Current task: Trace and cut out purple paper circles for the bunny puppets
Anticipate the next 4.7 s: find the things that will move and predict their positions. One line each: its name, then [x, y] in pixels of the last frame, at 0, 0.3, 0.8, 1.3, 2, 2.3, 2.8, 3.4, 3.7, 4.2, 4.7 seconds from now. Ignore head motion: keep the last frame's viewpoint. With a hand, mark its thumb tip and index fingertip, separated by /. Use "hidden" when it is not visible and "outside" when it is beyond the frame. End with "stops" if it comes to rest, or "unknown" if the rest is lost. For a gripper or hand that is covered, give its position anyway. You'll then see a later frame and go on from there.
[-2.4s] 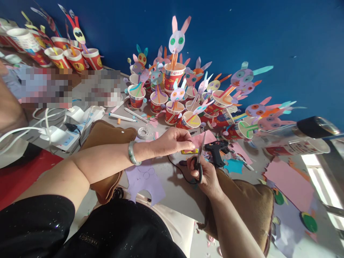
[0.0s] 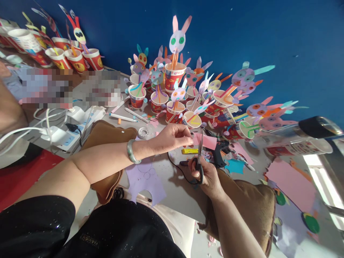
small pink paper piece: [204, 141] [204, 141] [203, 142] [203, 142] [197, 139] [197, 140] stops
left hand: [194, 142]/[189, 143] [193, 141]/[189, 141] [192, 140]/[188, 141] [194, 138]/[187, 139] [203, 141]/[193, 146] [198, 144]/[191, 148] stops

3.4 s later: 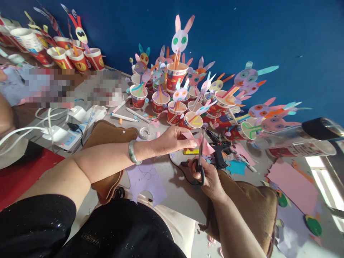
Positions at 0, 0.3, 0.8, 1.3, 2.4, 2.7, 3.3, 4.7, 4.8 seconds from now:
left hand: [200, 144]/[192, 148] [201, 144]/[192, 147] [199, 142]/[192, 145] [200, 144]/[193, 146] [198, 143]/[190, 144] [197, 142]/[187, 143] [198, 144]/[188, 146] [196, 141]/[190, 142] [197, 142]/[191, 142]

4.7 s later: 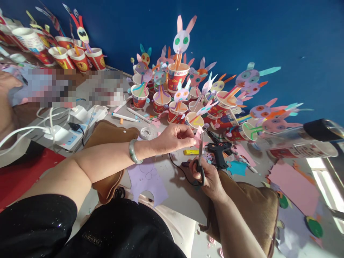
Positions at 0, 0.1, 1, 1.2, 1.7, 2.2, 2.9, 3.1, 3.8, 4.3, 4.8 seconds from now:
small pink paper piece: [198, 138] [198, 137] [198, 139] [198, 140] [198, 139] [194, 129] [198, 143] stops
left hand: [198, 142]/[192, 142] [199, 142]/[192, 142] [200, 146]/[191, 146] [200, 145]/[193, 145] [200, 144]/[193, 144] [196, 133]/[192, 137] [199, 146]/[191, 148] [196, 144]/[193, 148] [197, 146]/[193, 149] [199, 147]/[194, 148] [200, 146]/[193, 147]

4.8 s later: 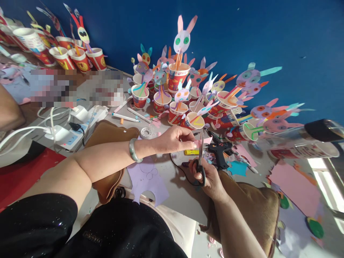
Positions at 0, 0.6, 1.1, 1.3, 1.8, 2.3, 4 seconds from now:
small pink paper piece: [198, 144] [198, 144] [197, 143] [197, 142] [197, 141] [196, 140] [185, 144]
left hand: [201, 146]/[193, 147] [199, 145]/[192, 146] [199, 144]/[193, 145] [198, 143]/[192, 144] [196, 142]/[191, 142] [197, 141]/[191, 141] [182, 146]/[180, 148]

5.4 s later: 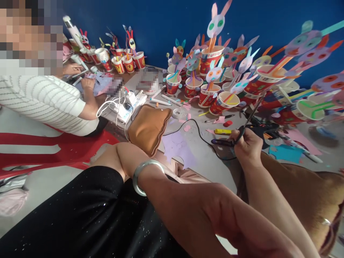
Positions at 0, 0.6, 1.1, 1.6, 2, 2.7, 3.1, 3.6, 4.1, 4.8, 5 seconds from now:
black-handled scissors: [243, 130] [247, 127] [246, 128] [246, 128] [247, 128] [247, 127] [253, 127] [277, 128] [272, 132] [259, 132] [244, 132]
purple paper with traced circles: [178, 148] [178, 148] [178, 148] [178, 148] [178, 148] [181, 152] [209, 140] [240, 110] [246, 110] [245, 84] [239, 80]
right hand: [231, 128]/[233, 137] [232, 131]/[232, 137] [232, 129]/[233, 138] [232, 128]/[235, 138] [232, 129]/[235, 139] [234, 129]/[235, 139] [239, 128]/[236, 138] [260, 125]/[247, 135] [246, 129]/[253, 141] [234, 133]/[240, 136] [225, 137]/[231, 137]

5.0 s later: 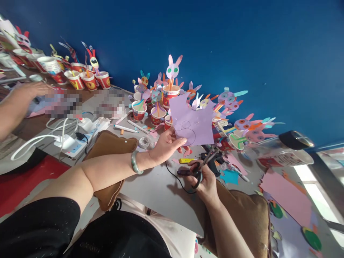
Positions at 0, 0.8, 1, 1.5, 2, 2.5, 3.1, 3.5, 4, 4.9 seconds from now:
purple paper with traced circles: [192, 125] [194, 136] [193, 137] [191, 137] [191, 135] [192, 138] stops
left hand: [190, 138]/[186, 133] [194, 153]/[189, 151] [193, 153]/[187, 152] [192, 153]/[187, 151] [192, 152]/[187, 151] [192, 151]/[186, 152] [192, 153]/[186, 151] [192, 147]/[183, 153] [191, 147]/[180, 153] [189, 148]/[180, 151]
right hand: [186, 175]/[191, 170] [187, 181]/[185, 175] [188, 181]/[186, 175] [189, 179]/[188, 177] stops

